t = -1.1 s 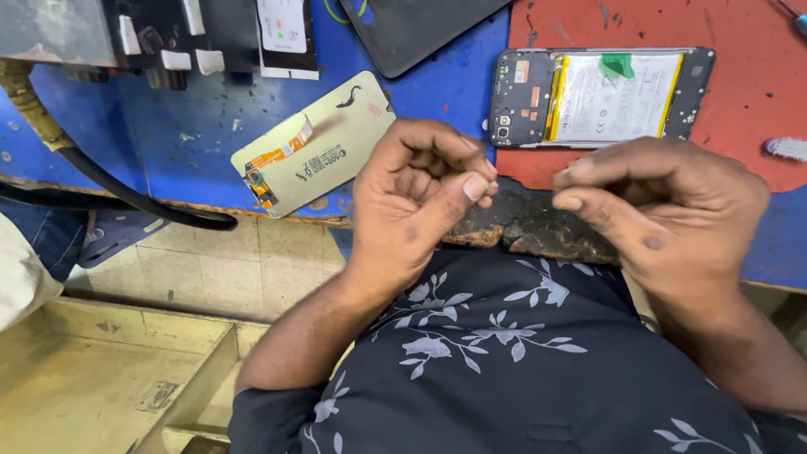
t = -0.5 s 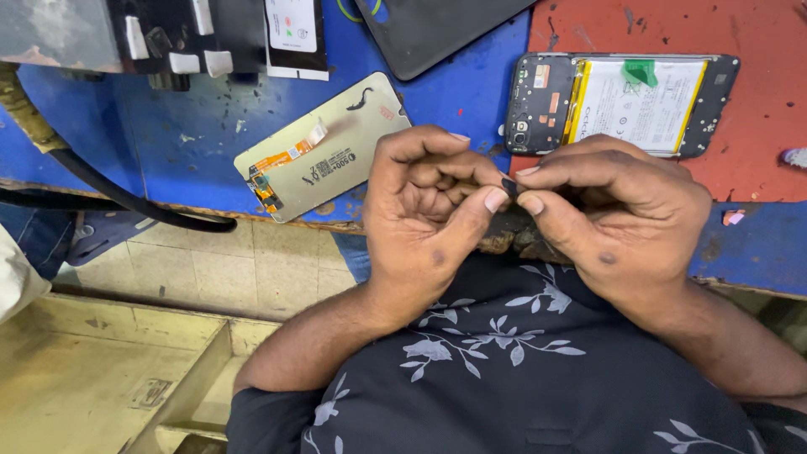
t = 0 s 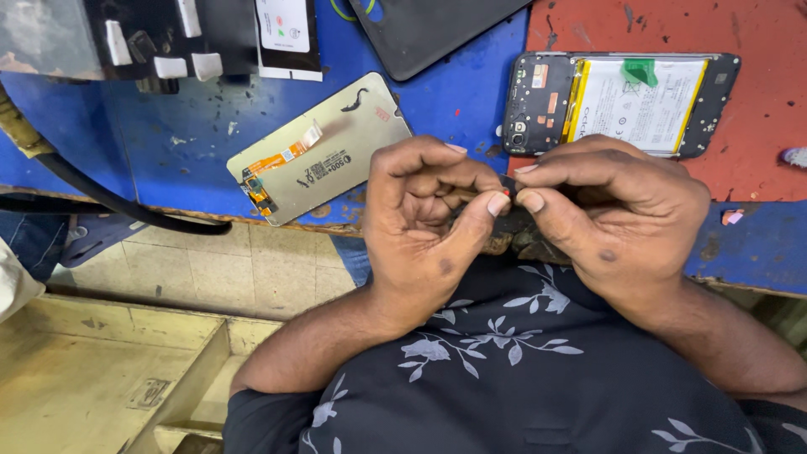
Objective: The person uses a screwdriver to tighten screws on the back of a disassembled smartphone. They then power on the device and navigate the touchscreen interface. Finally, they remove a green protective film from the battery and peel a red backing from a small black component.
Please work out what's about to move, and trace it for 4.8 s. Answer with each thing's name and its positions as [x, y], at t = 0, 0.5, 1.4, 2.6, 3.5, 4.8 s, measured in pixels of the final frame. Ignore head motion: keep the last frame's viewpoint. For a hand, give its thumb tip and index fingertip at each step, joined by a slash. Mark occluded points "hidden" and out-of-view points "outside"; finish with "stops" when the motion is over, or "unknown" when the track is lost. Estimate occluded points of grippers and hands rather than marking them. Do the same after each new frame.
left hand: [495, 201]/[450, 161] [494, 200]/[451, 163] [495, 201]/[439, 152] [498, 203]/[438, 142] stops

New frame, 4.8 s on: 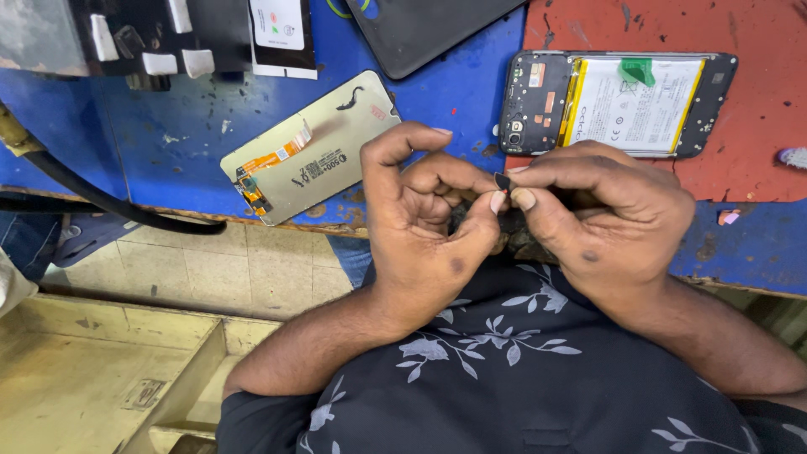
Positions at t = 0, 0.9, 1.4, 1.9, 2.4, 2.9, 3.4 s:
small black component with red backing: [503, 183] [502, 183] [504, 180] [501, 178] [503, 179] [501, 187] [715, 131]
right hand: [523, 187]/[523, 169] [522, 189]/[525, 168] [522, 184]/[528, 165] [520, 184]/[524, 164] [524, 183]/[524, 165] [519, 186]/[513, 168] [721, 143]/[724, 125]

